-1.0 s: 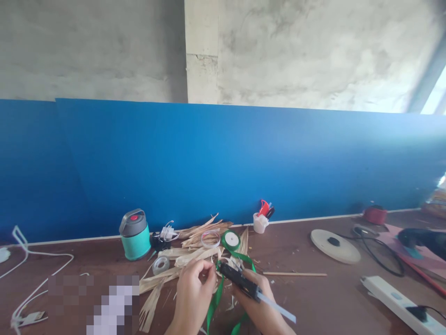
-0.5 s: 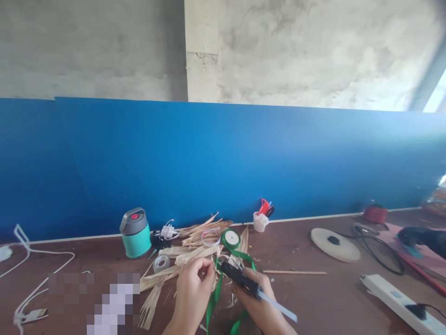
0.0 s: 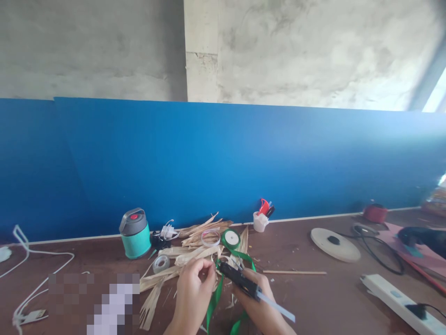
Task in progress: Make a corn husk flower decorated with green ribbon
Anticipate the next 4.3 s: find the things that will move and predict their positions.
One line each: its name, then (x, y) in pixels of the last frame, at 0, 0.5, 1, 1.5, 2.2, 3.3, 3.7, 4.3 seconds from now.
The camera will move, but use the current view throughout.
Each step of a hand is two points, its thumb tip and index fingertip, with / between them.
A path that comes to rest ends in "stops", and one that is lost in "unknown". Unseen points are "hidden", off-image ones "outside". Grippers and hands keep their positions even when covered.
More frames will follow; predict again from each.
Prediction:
black hot glue gun: (241, 280) (241, 280) (240, 278) (256, 278) (285, 279) stops
green satin ribbon: (216, 296) (216, 297) (213, 293) (216, 295) (226, 297) (230, 308) (233, 314) (231, 301)
left hand: (212, 265)/(215, 273) (212, 265)/(215, 274) (213, 264)/(215, 274) (211, 259)/(211, 270) (213, 260)/(213, 270) (212, 262)/(214, 269) (207, 260)/(209, 266) (213, 266)/(216, 273)

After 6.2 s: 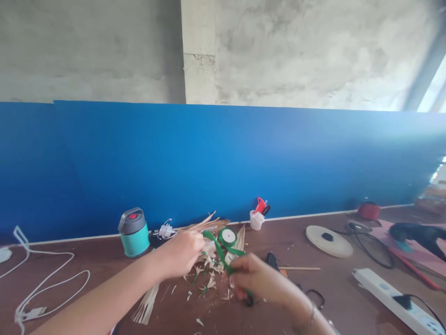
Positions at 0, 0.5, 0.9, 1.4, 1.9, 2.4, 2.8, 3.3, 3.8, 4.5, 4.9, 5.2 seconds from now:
green satin ribbon: (224, 261) (210, 282) (210, 274) (222, 280) (213, 290) (219, 281) (219, 280) (217, 283) (201, 281) (199, 284) (198, 296) (197, 292)
left hand: (196, 249)/(199, 262) (208, 260)/(209, 266) (208, 262)/(206, 269) (212, 259)/(209, 260) (214, 257)/(212, 251) (210, 251)/(211, 257) (207, 252)/(207, 258) (209, 252)/(209, 259) (209, 253)/(209, 258) (207, 253)/(204, 261) (205, 254)/(203, 259) (206, 246)/(204, 256)
right hand: (232, 275)/(225, 275) (227, 272)/(207, 258) (218, 259)/(213, 264) (219, 253)/(216, 259) (215, 255)/(214, 258) (215, 256)/(214, 259) (214, 253)/(212, 258) (219, 252)/(213, 257) (218, 253)/(212, 257) (212, 253)/(208, 260) (210, 255)/(208, 263) (210, 257)/(203, 262)

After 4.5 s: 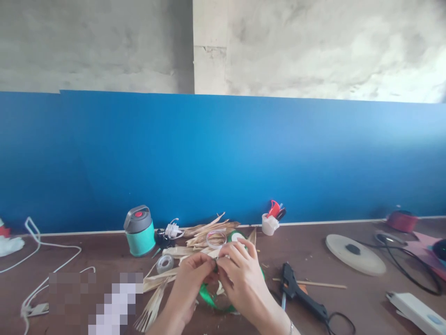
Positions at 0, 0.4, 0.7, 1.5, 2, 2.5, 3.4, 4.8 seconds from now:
green satin ribbon: (208, 299) (207, 312) (206, 307) (221, 303) (209, 311) (200, 316) (211, 302) (229, 292)
left hand: (218, 262)/(215, 271) (215, 263)/(212, 268) (216, 254)/(214, 264) (217, 256)/(216, 269) (223, 263)/(221, 263) (220, 259)/(216, 275) (221, 259)/(218, 271) (218, 255)/(220, 265)
right hand: (223, 262)/(218, 271) (220, 264)/(218, 273) (221, 267)/(213, 272) (225, 264)/(220, 268) (229, 265)/(223, 267) (227, 267)/(221, 269) (227, 262)/(222, 271) (220, 255)/(221, 261)

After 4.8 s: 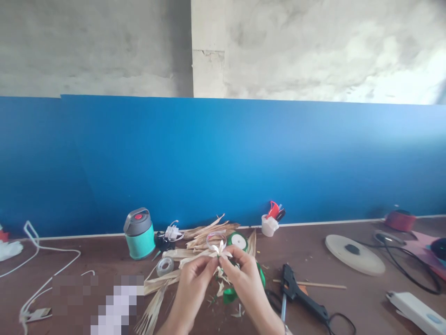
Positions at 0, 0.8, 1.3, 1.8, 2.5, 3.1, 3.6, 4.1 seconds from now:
green satin ribbon: (230, 294) (234, 306) (238, 320) (239, 325) (233, 312) (242, 326) (239, 328) (231, 322)
right hand: (220, 257)/(221, 263) (224, 264)/(219, 269) (223, 266)/(219, 269) (222, 266)/(219, 272) (220, 270)/(216, 272) (217, 264)/(217, 270) (223, 265)/(222, 275) (220, 274)/(222, 278)

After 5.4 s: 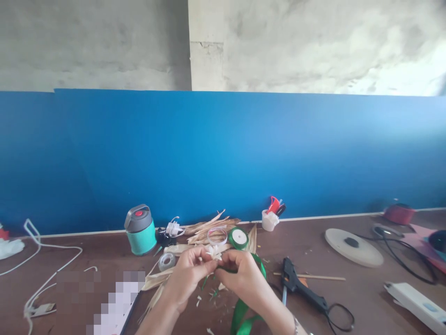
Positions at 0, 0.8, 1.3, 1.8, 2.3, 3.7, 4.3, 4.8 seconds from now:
green satin ribbon: (240, 315) (237, 305) (243, 315) (236, 312) (240, 316) (237, 318) (237, 316) (236, 306)
left hand: (221, 260)/(208, 267) (223, 257)/(221, 265) (215, 252)/(216, 259) (211, 254)/(215, 261) (213, 254)/(216, 259) (218, 253)/(217, 261) (217, 256)/(211, 263) (219, 253)/(219, 258)
right hand: (219, 272)/(220, 277) (223, 266)/(222, 268) (224, 260)/(221, 268) (222, 261)/(221, 270) (222, 260)/(220, 266) (221, 259)/(220, 269) (220, 265)/(215, 269) (220, 259)/(220, 263)

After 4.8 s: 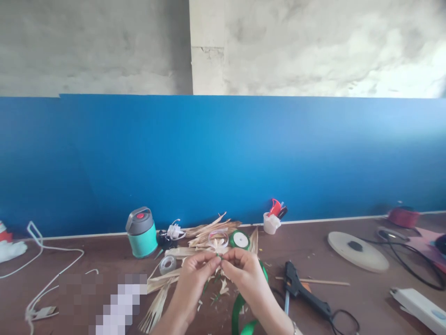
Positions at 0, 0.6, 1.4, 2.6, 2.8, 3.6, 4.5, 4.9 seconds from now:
green satin ribbon: (238, 311) (240, 310) (228, 294) (230, 309) (239, 318) stops
small white corn husk flower: (220, 248) (213, 246) (204, 240) (214, 246) (218, 248) stops
left hand: (220, 257)/(220, 261) (212, 250)/(211, 259) (206, 246)/(205, 255) (214, 253)/(213, 263) (218, 257)/(217, 267) (222, 258)/(219, 268) (221, 260)/(213, 270) (221, 261)/(214, 270)
right hand: (221, 262)/(221, 267) (229, 253)/(224, 256) (253, 246)/(249, 253) (226, 259)/(222, 246) (227, 265)/(220, 263) (230, 272)/(225, 269) (220, 270)/(221, 281) (221, 269)/(223, 280)

